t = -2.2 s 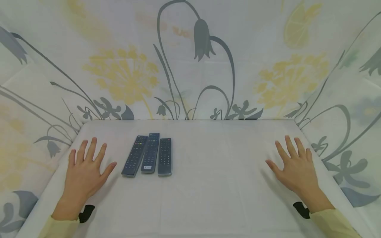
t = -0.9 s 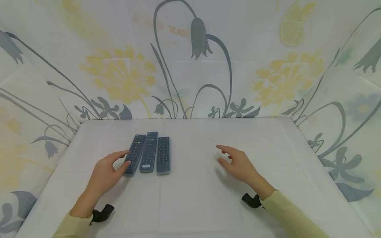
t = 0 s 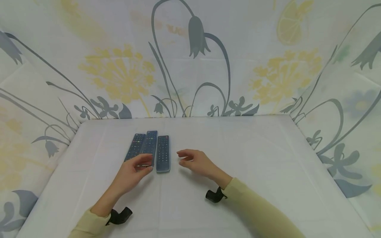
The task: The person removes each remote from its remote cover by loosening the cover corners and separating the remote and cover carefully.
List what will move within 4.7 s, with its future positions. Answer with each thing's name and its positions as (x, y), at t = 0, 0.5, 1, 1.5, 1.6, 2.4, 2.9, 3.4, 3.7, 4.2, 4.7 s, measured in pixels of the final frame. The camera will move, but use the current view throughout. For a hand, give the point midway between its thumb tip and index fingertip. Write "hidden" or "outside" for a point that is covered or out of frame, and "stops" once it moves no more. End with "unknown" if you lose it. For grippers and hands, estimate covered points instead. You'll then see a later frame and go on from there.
short black remote control: (163, 154) (163, 154) (166, 153) (171, 152) (172, 152) (173, 147) (172, 152) (171, 156) (172, 154) (179, 164) (182, 168)
translucent bluish remote cover: (163, 154) (163, 154) (166, 153) (171, 152) (172, 152) (173, 147) (172, 152) (171, 156) (172, 154) (179, 164) (181, 169)
left hand: (155, 161) (161, 162) (164, 160) (169, 161) (169, 160) (166, 152) (169, 152) (168, 153) (170, 154) (177, 165) (179, 166)
right hand: (180, 157) (175, 159) (175, 160) (180, 160) (180, 160) (187, 158) (190, 163) (192, 159) (194, 157) (194, 158) (200, 150)

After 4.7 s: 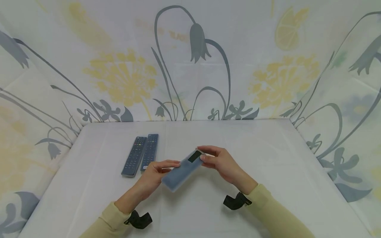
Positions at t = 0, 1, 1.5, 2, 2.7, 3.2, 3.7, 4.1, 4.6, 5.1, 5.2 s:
short black remote control: (183, 171) (190, 169) stops
translucent bluish remote cover: (182, 171) (190, 171) stops
left hand: (180, 168) (185, 165) (186, 162) (189, 158) (191, 156) (189, 156) (193, 155) (193, 155) (190, 154) stops

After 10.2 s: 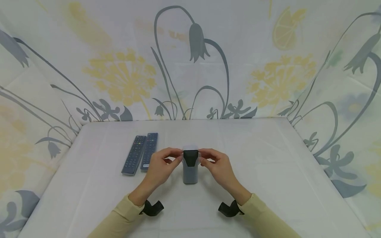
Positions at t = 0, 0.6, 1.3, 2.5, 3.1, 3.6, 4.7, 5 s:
left hand: (185, 154) (186, 153) (187, 158) (188, 164) (188, 166) (187, 167) stops
right hand: (200, 155) (200, 154) (201, 159) (201, 166) (201, 170) stops

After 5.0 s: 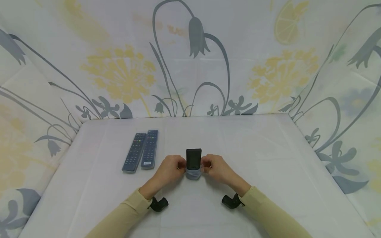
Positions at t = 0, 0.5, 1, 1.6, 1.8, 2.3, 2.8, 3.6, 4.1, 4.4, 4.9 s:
left hand: (187, 167) (187, 168) (187, 168) (188, 167) (189, 168) (193, 171) stops
right hand: (203, 168) (203, 169) (203, 169) (204, 167) (204, 167) (202, 168) (203, 168) (204, 165) (205, 153) (205, 152) (200, 151)

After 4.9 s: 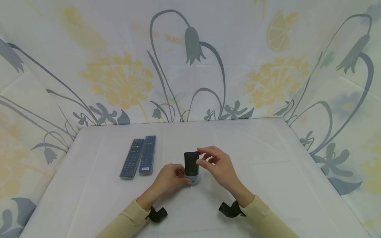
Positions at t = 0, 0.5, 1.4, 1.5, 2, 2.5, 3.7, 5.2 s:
short black remote control: (192, 167) (193, 166) (197, 161) (197, 161) (196, 161) (199, 157) (198, 163) (201, 162)
translucent bluish remote cover: (193, 179) (194, 178) (188, 169) (187, 168) (184, 160) (182, 156) (181, 158) (178, 159)
left hand: (192, 178) (192, 177) (187, 160) (187, 161) (183, 159) (182, 156) (187, 158) (175, 156)
right hand: (198, 155) (198, 155) (206, 151) (206, 152) (209, 155) (210, 152) (206, 160) (214, 158)

